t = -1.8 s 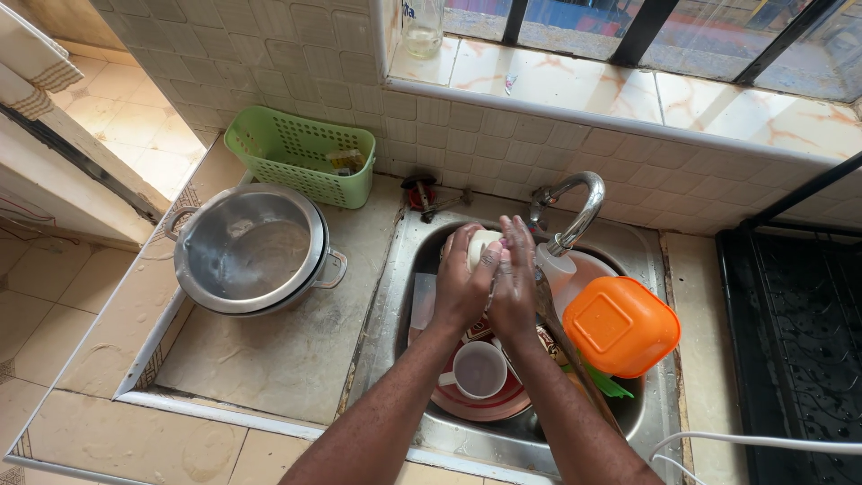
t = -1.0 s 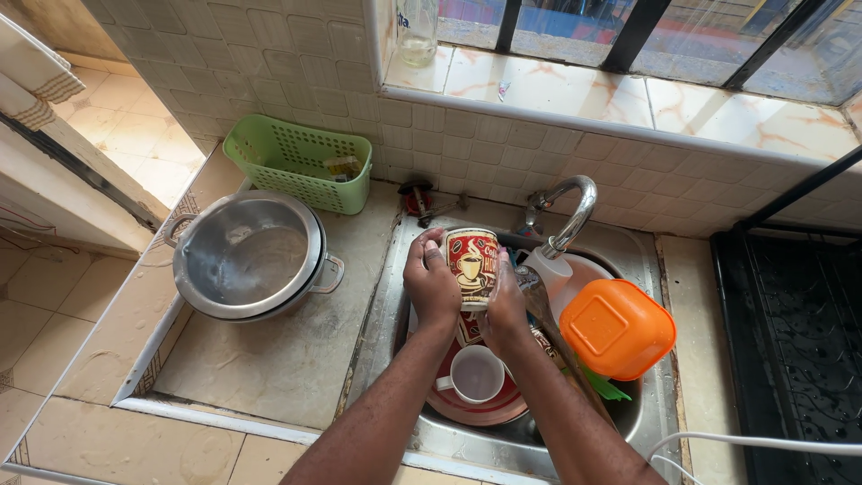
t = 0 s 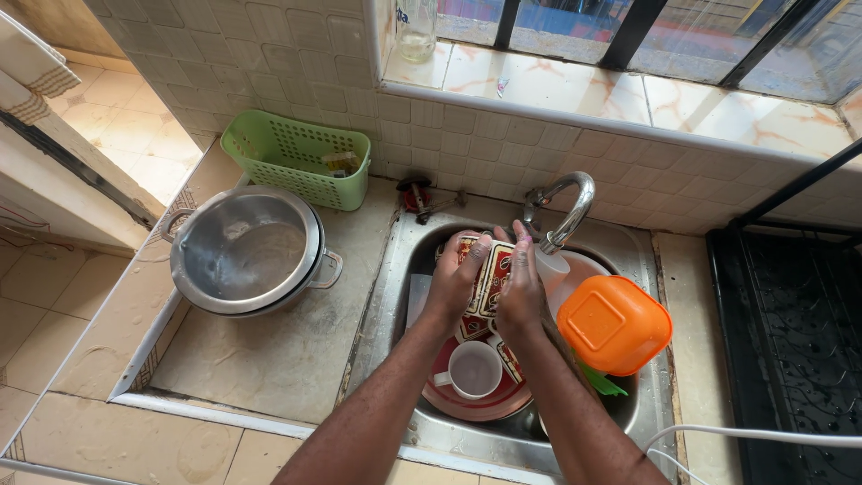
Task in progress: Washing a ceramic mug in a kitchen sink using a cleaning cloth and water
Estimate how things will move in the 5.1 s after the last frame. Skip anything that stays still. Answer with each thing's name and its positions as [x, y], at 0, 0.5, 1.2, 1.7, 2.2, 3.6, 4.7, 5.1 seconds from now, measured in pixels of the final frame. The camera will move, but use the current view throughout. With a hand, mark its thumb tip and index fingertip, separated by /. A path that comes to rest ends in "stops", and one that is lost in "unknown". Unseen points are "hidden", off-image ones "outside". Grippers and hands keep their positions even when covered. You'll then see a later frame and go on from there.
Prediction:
red and cream coffee-print ceramic mug: [486, 273] [458, 252] [432, 245] [437, 251] [442, 253] [436, 235] [454, 254] [459, 267]
purple cleaning cloth: hidden hidden [509, 259] [471, 273] [468, 273] [466, 275] [470, 285] hidden
left hand: [497, 237]/[494, 236] [430, 226]/[430, 230] [406, 223]/[430, 227] [421, 232]/[442, 235] [437, 235]/[457, 242] [442, 222]/[433, 229] [433, 213]/[442, 229] [448, 225]/[450, 241]
right hand: [525, 246]/[518, 223] [486, 254]/[481, 228] [490, 246]/[491, 237] [469, 257]/[471, 252] [458, 264]/[477, 253] [452, 270]/[478, 270] [440, 284]/[449, 286] [438, 297]/[442, 298]

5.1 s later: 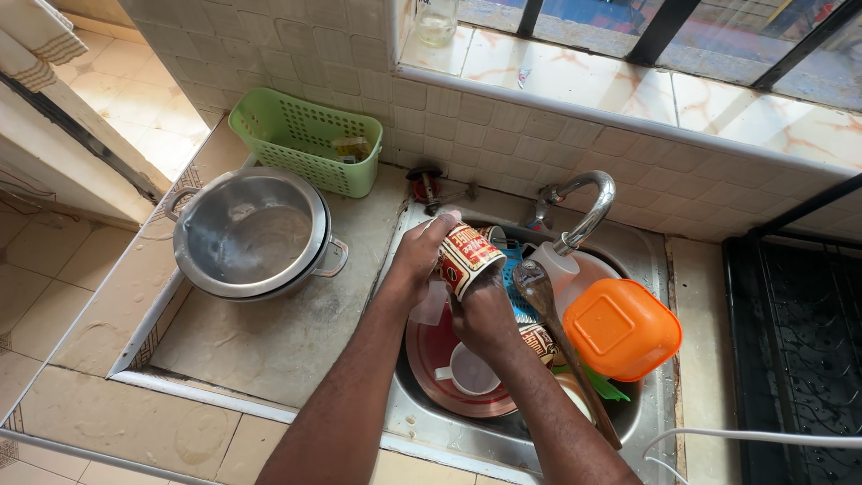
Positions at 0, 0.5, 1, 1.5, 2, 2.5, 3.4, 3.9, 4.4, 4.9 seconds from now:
left hand: [460, 216]/[461, 232] [451, 220]/[442, 223] [451, 222]/[446, 230] [449, 221]/[444, 225] [450, 223]/[447, 210] [447, 230]/[448, 236] [444, 201]/[459, 218] [469, 230]/[465, 214] [458, 219]/[456, 213] [471, 221]/[469, 209]
right hand: [446, 289]/[450, 291] [472, 257]/[461, 262] [446, 273]/[443, 308] [449, 277]/[445, 280] [477, 251]/[458, 266] [436, 272]/[448, 317] [460, 293]/[474, 313] [461, 292]/[466, 279] [456, 294]/[459, 305] [478, 299]/[474, 266]

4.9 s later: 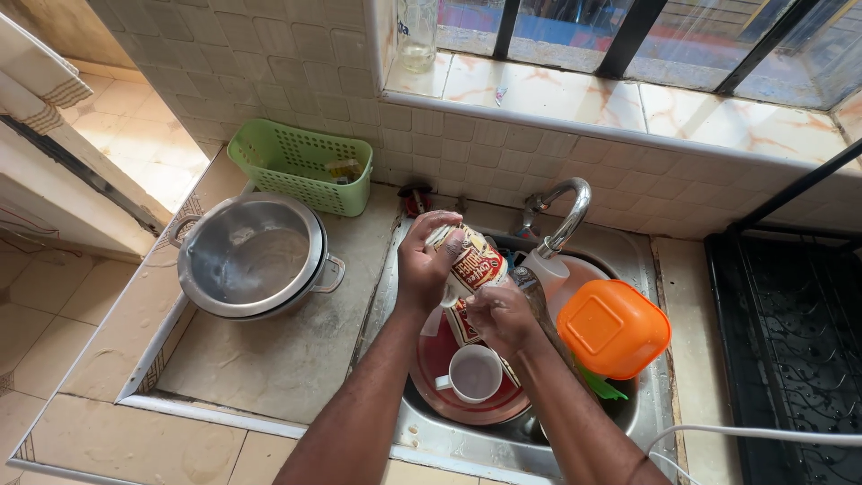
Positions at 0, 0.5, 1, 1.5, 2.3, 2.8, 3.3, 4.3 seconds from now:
left hand: [462, 231]/[460, 220] [448, 235]/[443, 232] [459, 235]/[458, 223] [442, 232]/[452, 230] [445, 224]/[440, 240] [453, 232]/[436, 229] [437, 232]/[432, 240] [457, 240]/[450, 230]
right hand: [476, 307]/[469, 276] [475, 289]/[469, 284] [482, 232]/[473, 247] [451, 265]/[450, 300] [427, 288]/[449, 312] [454, 302]/[452, 274] [446, 306]/[450, 322] [447, 297]/[465, 303]

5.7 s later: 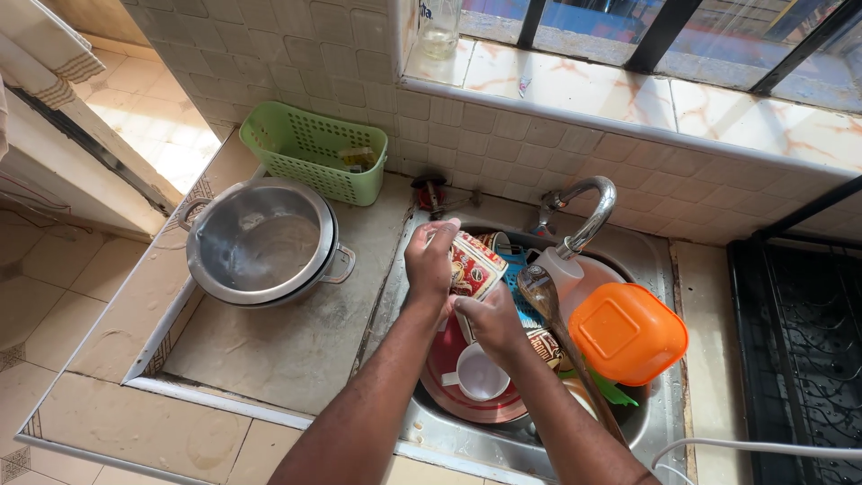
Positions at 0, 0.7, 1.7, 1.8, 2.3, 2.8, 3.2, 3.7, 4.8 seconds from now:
left hand: [461, 223]/[453, 225] [459, 220]/[462, 211] [461, 218]/[466, 233] [472, 228]/[469, 236] [479, 229]/[473, 229] [470, 230]/[468, 234] [461, 223]/[468, 228] [472, 231]/[472, 253] [478, 256]/[471, 239]
right hand: [443, 298]/[448, 281] [467, 278]/[466, 254] [458, 303]/[454, 286] [469, 310]/[464, 315] [474, 308]/[466, 286] [479, 314]/[462, 293] [478, 309]/[471, 278] [474, 301]/[486, 314] [477, 316]/[470, 300]

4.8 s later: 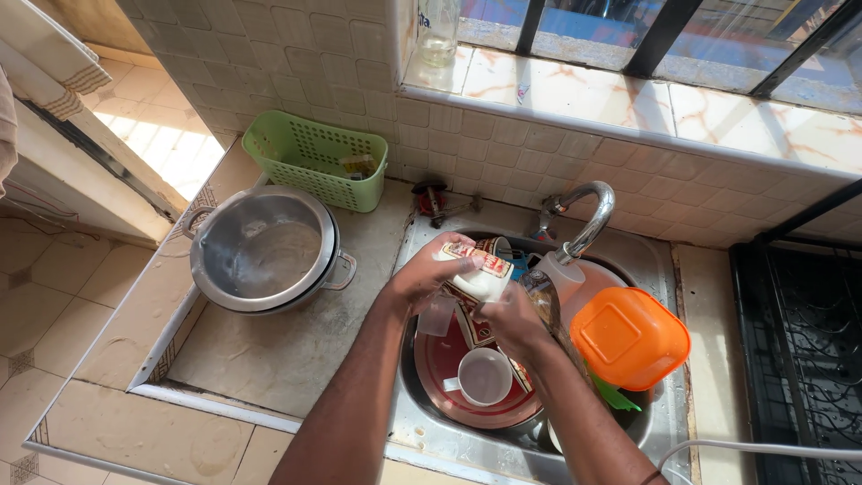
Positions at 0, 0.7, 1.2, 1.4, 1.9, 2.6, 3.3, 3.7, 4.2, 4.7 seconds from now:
red and cream coffee-print ceramic mug: [477, 273] [474, 275] [470, 275] [474, 272] [464, 286] [484, 275] [476, 274] [483, 278] [488, 270] [481, 268]
left hand: [479, 261]/[472, 244] [476, 232]/[469, 235] [452, 225]/[466, 232] [463, 233]/[468, 255] [467, 243]/[468, 257] [483, 248]/[478, 248] [457, 239]/[456, 242] [469, 235]/[473, 234] [466, 226]/[468, 260] [467, 241]/[473, 244]
right hand: [478, 321]/[471, 305] [461, 315]/[464, 325] [470, 285]/[468, 274] [459, 309]/[462, 310] [447, 321]/[448, 305] [469, 318]/[464, 310] [457, 277]/[455, 280] [508, 251]/[480, 255] [449, 280]/[468, 275] [448, 294]/[474, 292]

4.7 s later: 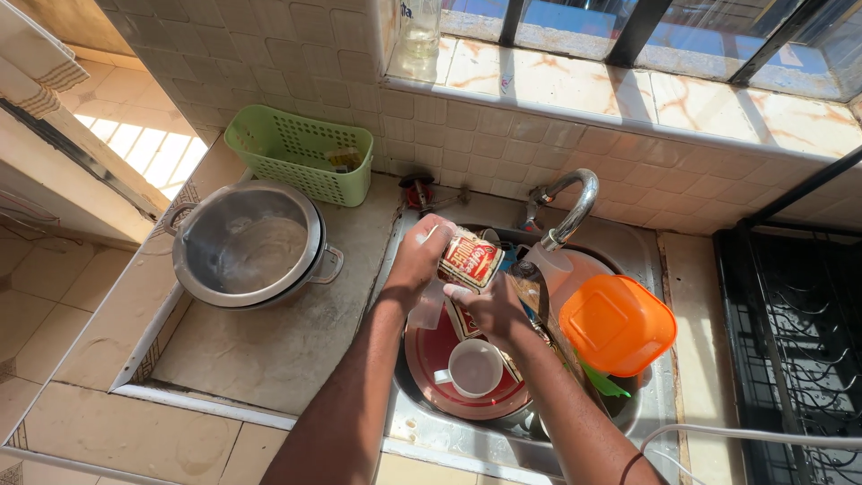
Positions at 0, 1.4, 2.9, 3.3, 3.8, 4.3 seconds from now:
red and cream coffee-print ceramic mug: [469, 260] [471, 260] [457, 270] [464, 275] [456, 274] [477, 274]
left hand: [454, 233]/[461, 237] [471, 231]/[463, 221] [448, 237]/[448, 245] [453, 240]/[447, 235] [453, 241]/[455, 243] [481, 247]/[478, 246]
right hand: [436, 287]/[463, 285] [458, 306]/[456, 303] [427, 298]/[437, 303] [454, 298]/[462, 278] [456, 313]/[457, 313] [461, 285]/[463, 258]

